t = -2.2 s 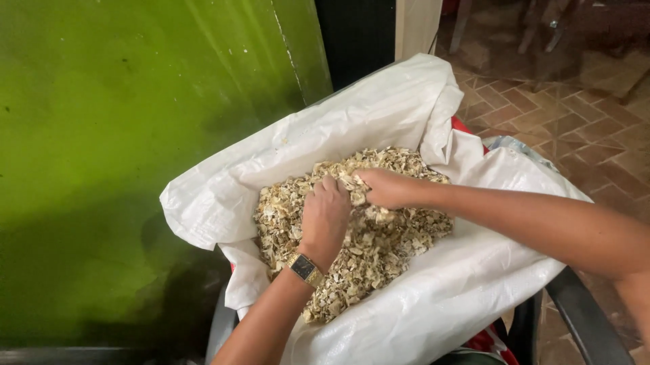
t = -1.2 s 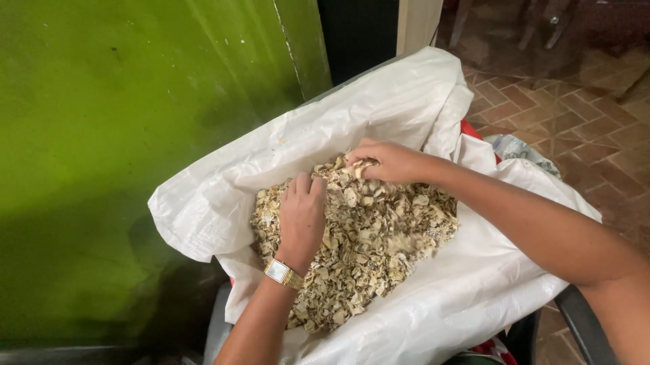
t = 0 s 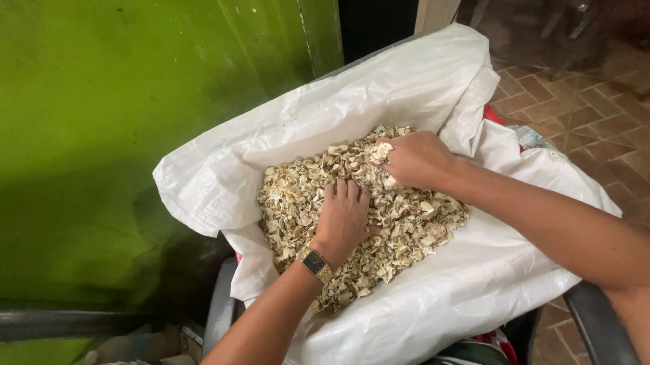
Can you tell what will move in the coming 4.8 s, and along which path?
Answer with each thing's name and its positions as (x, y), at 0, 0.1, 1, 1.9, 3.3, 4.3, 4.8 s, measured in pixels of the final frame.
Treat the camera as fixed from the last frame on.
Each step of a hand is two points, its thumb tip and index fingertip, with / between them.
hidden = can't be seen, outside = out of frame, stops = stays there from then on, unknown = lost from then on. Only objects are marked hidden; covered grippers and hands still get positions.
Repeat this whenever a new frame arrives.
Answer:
pile of dried beige chips: (370, 209) (369, 209) (362, 215) (360, 199) (363, 208) (358, 204) (354, 209)
left hand: (378, 233)/(361, 193) (379, 239)/(361, 194) (340, 194)/(343, 197) (336, 193)/(338, 187) (345, 187)/(346, 194) (329, 201)/(320, 169) (318, 204)/(299, 160)
right hand: (385, 162)/(399, 169) (386, 164)/(408, 167) (392, 159)/(401, 159) (384, 259)/(362, 249) (388, 174)/(373, 151) (390, 209)/(375, 204) (363, 219)/(368, 203)

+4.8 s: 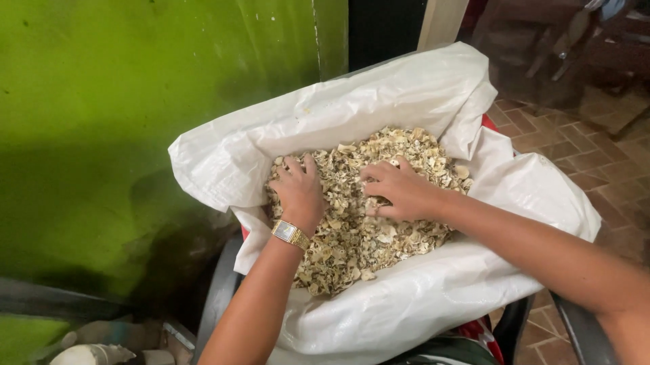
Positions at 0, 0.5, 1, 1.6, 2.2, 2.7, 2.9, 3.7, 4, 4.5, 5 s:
left hand: (320, 201)/(306, 157) (328, 205)/(310, 161) (311, 204)/(294, 156) (353, 216)/(329, 173) (321, 179)/(295, 165) (331, 183)/(304, 170) (336, 177)/(311, 167) (341, 149)/(338, 175) (340, 143)/(338, 175) (328, 169)/(333, 160) (373, 251)/(359, 197)
right hand: (364, 215)/(369, 201) (369, 188)/(359, 179) (345, 175)/(341, 162) (367, 214)/(358, 178) (389, 162)/(399, 134) (391, 156)/(404, 128) (389, 162)/(400, 141) (345, 170)/(354, 149) (356, 176)/(360, 154) (375, 285)/(352, 269) (388, 173)/(364, 167)

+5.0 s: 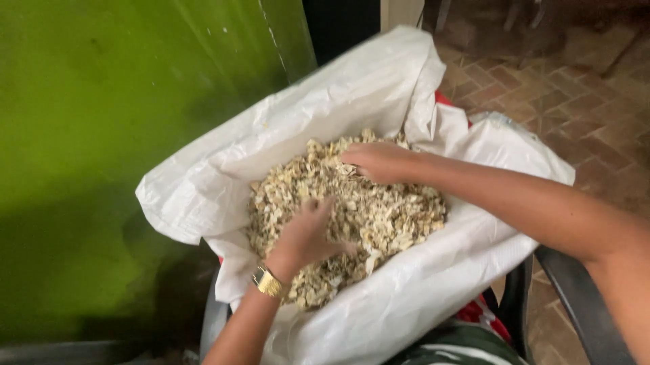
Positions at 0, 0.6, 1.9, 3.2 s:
left hand: (357, 251)/(336, 199) (294, 203)/(296, 183) (307, 206)/(320, 199) (305, 256)/(316, 232)
right hand: (361, 168)/(336, 167) (372, 241)/(358, 252) (382, 186)/(340, 189) (333, 231)/(333, 192)

